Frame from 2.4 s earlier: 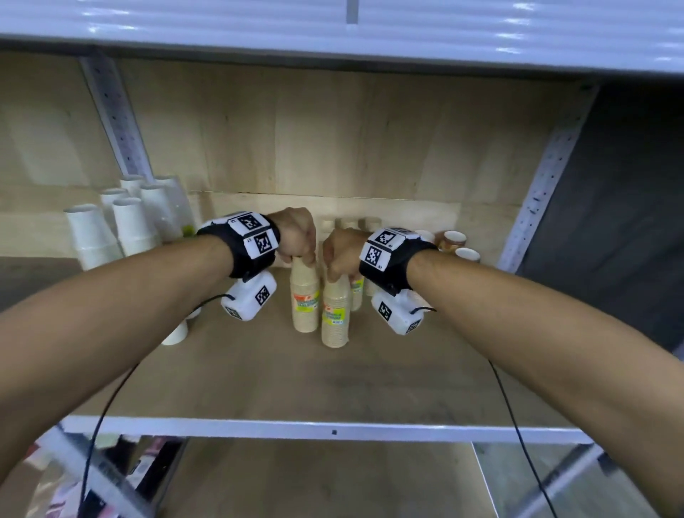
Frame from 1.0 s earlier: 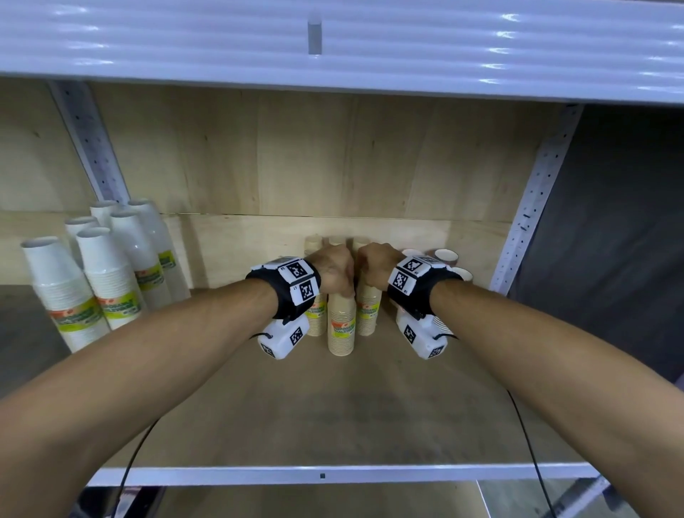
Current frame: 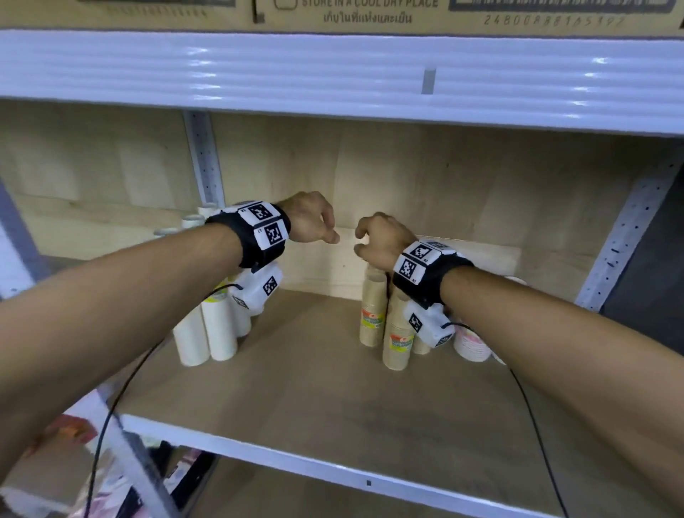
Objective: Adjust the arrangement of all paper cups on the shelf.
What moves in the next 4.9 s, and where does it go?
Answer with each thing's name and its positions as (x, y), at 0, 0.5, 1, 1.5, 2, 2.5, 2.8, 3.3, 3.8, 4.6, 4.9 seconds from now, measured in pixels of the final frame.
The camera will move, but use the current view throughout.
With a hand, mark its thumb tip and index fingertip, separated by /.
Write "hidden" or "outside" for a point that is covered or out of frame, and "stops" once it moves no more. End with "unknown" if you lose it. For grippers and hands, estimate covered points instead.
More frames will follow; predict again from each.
white paper cup stack: (190, 333) (190, 333) (141, 300) (143, 303) (169, 305) (261, 276) (288, 264) (301, 248) (300, 245) (293, 252) (293, 252)
white paper cup stack: (219, 324) (219, 324) (176, 296) (173, 297) (205, 305) (284, 278) (308, 265) (311, 246) (306, 237) (286, 258) (286, 258)
left hand: (342, 236)/(332, 229) (216, 210)/(204, 208) (186, 237)/(181, 229) (176, 252)/(178, 240) (203, 243)/(206, 232) (282, 225)/(284, 216) (308, 216)/(309, 209) (322, 215)/(326, 202) (322, 215)/(327, 204) (299, 193)/(303, 176) (259, 181)/(259, 163)
right hand: (358, 247)/(358, 237) (241, 238)/(239, 226) (183, 232)/(199, 226) (192, 242)/(200, 229) (223, 243)/(230, 233) (298, 223)/(305, 212) (328, 222)/(333, 209) (333, 215)/(339, 207) (331, 213)/(337, 210) (305, 196)/(311, 179) (258, 195)/(265, 180)

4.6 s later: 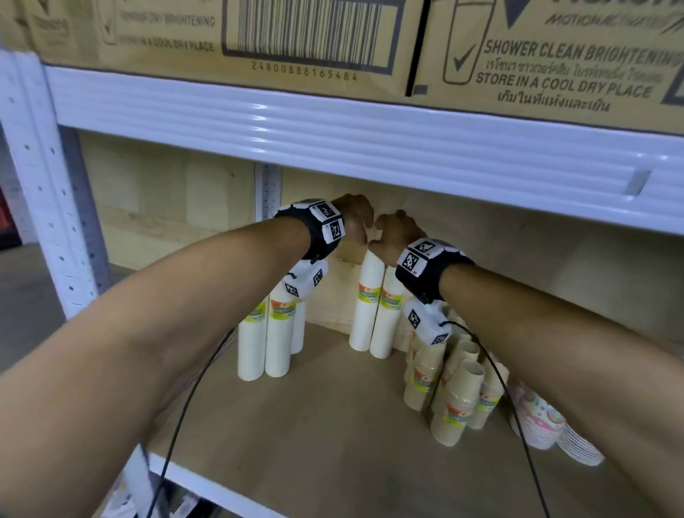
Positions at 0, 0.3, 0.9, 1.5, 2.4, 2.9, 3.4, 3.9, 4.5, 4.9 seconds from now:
white paper cup stack: (252, 333) (252, 333) (240, 327) (242, 336) (344, 321) (364, 312) (366, 313) (366, 312) (351, 329) (351, 329)
white paper cup stack: (280, 324) (280, 324) (274, 323) (279, 329) (369, 327) (388, 322) (389, 321) (389, 320) (378, 339) (378, 339)
white paper cup stack: (270, 329) (270, 329) (270, 329) (270, 329) (270, 329) (270, 329) (270, 329) (270, 329) (270, 329) (264, 291)
white paper cup stack: (298, 326) (298, 326) (298, 326) (298, 326) (298, 326) (298, 326) (298, 326) (298, 326) (298, 326) (291, 297)
left hand: (366, 238)/(370, 221) (329, 223)/(329, 204) (263, 257)/(256, 245) (266, 270)/(268, 257) (356, 263)/(360, 252) (375, 264)/(380, 251) (380, 265)/(383, 253) (380, 262)/(383, 245) (311, 215)/(312, 203) (283, 240)/(285, 222)
right hand: (370, 242)/(377, 224) (326, 237)/(333, 222) (269, 260)/(284, 259) (285, 268)/(291, 259) (371, 266)/(380, 255) (391, 266)/(398, 256) (394, 267)/(400, 259) (381, 254)/(390, 250) (317, 228)/(324, 216) (288, 247)/(294, 223)

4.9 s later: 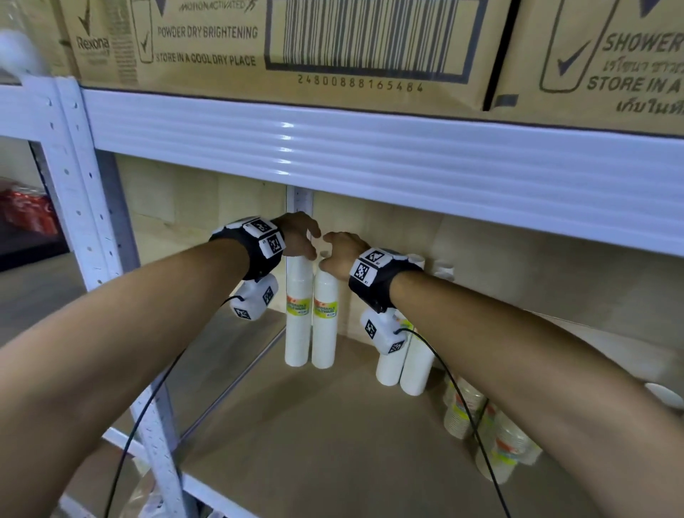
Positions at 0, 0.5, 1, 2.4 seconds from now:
white paper cup stack: (298, 310) (299, 313) (308, 321) (410, 365)
white paper cup stack: (325, 315) (325, 316) (334, 323) (435, 367)
left hand: (316, 253)/(318, 233) (306, 264)/(313, 251) (314, 269)/(322, 258) (415, 301)/(424, 287)
right hand: (321, 260)/(327, 234) (321, 265)/(321, 254) (333, 273)/(334, 266) (430, 310)/(434, 294)

